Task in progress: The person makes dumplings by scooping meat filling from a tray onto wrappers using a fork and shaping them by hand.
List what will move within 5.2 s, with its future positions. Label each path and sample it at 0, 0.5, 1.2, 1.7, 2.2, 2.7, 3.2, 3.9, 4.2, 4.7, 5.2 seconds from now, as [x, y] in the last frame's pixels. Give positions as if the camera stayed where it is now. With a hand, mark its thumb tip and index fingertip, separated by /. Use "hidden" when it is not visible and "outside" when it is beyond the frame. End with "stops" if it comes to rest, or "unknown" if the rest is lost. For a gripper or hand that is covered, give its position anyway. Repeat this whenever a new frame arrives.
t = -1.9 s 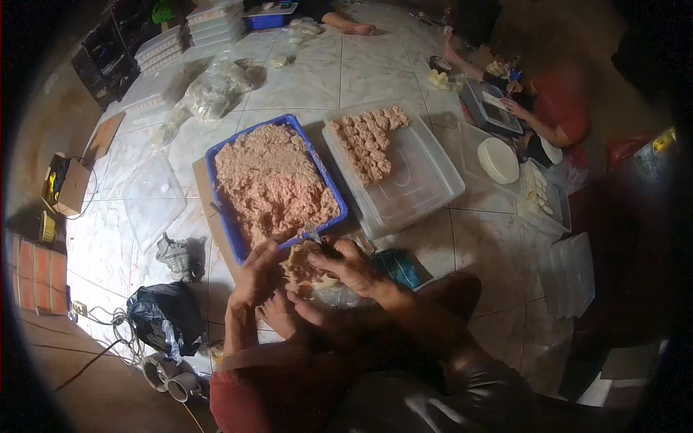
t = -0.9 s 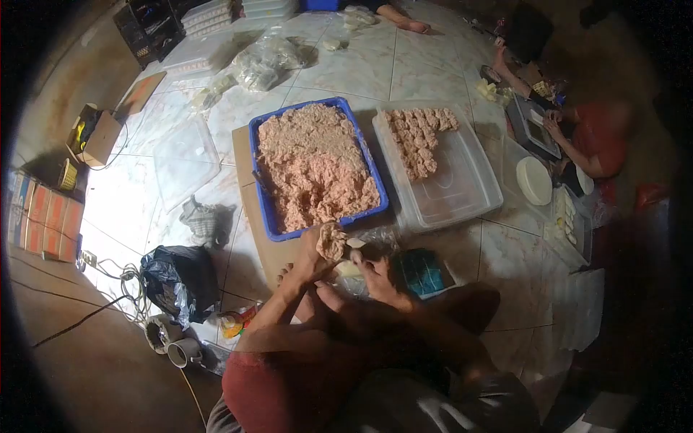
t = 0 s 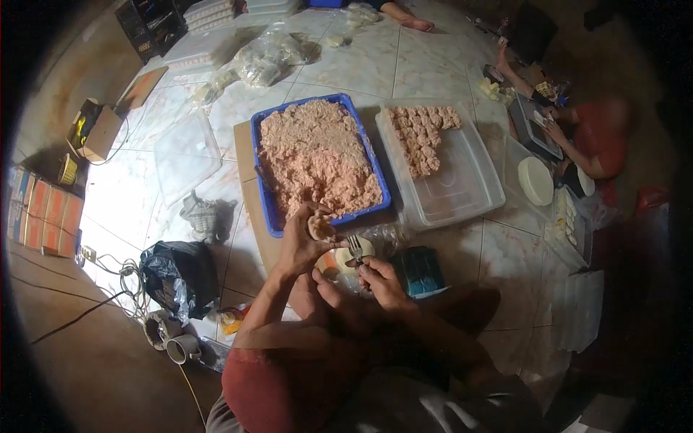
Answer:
metal fork with dark handle: [356, 252] [349, 252] [345, 245] [362, 237] [361, 244] [359, 246] [358, 243] [355, 188] [355, 188] [355, 188] [346, 183]
meat dumpling in round wrapper: [321, 227] [325, 225] [335, 237] [329, 230] [337, 240] [332, 236] [331, 238] [370, 228] [454, 158] [442, 143] [432, 131]
left hand: [345, 241]/[328, 217] [351, 237]/[335, 217] [359, 257]/[344, 235] [345, 241]/[334, 228] [351, 251]/[340, 235] [352, 244]/[344, 232] [343, 250]/[337, 233] [361, 260]/[357, 216] [370, 272]/[367, 248] [357, 272]/[364, 258] [365, 272]/[357, 256]
right hand: [361, 265]/[355, 267] [353, 259]/[352, 248] [353, 267]/[351, 264] [383, 249]/[378, 242] [373, 255]/[371, 247] [370, 256]/[370, 252] [370, 251]/[371, 248] [369, 237]/[372, 214] [449, 160]/[457, 144] [440, 158]/[448, 133] [362, 191]/[362, 181]

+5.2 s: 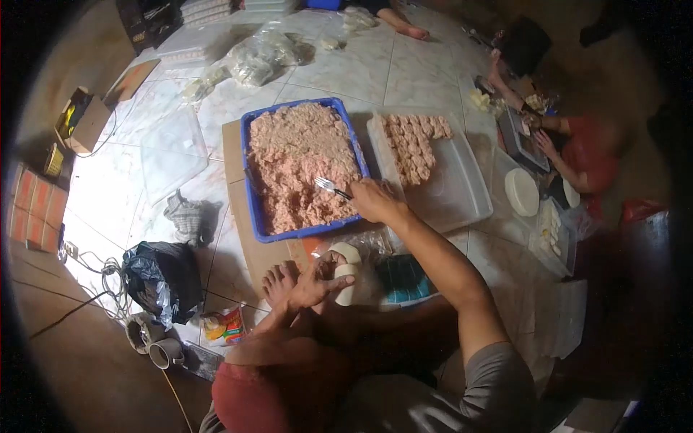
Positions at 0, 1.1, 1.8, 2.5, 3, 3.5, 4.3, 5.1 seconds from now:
metal fork with dark handle: [336, 189] [351, 171] [350, 180] [329, 212] [348, 225] [340, 223] [323, 269] [317, 238]
meat dumpling in round wrapper: [345, 284] [329, 275] [328, 275] [312, 226] [281, 239] [314, 257] [300, 256] [303, 252]
left hand: [354, 280]/[346, 265] [331, 271]/[322, 261] [322, 266]/[322, 261] [260, 212]/[307, 204] [242, 228]/[276, 215] [279, 224]/[330, 237] [268, 228]/[303, 229] [268, 230]/[314, 233]
right hand: [352, 198]/[352, 188] [360, 170]/[354, 171] [365, 174]/[357, 174] [345, 220]/[341, 212] [372, 232]/[368, 228] [360, 222]/[354, 218] [344, 276]/[339, 274] [341, 240]/[333, 235]

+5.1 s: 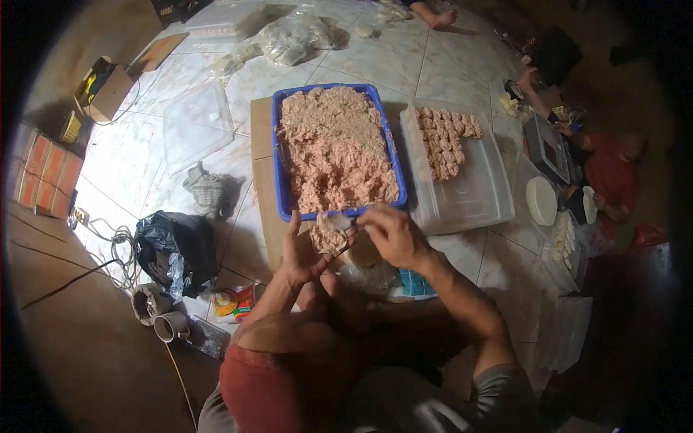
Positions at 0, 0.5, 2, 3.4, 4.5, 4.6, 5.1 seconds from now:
metal fork with dark handle: [345, 222] [351, 254] [366, 241] [369, 252] [378, 227] [391, 226] [383, 220]
meat dumpling in round wrapper: [329, 235] [332, 232] [339, 234] [344, 225] [345, 226] [341, 233] [347, 231]
left hand: [295, 209]/[342, 216] [300, 207]/[345, 210] [357, 251]/[349, 233] [375, 247]/[360, 215] [364, 248]/[358, 223] [365, 251]/[358, 219] [362, 244]/[352, 223]
right hand: [372, 225]/[364, 219] [368, 260]/[364, 258] [372, 248]/[368, 239] [376, 265]/[370, 261] [407, 238]/[403, 230] [409, 248]/[408, 242] [394, 230]/[396, 228]

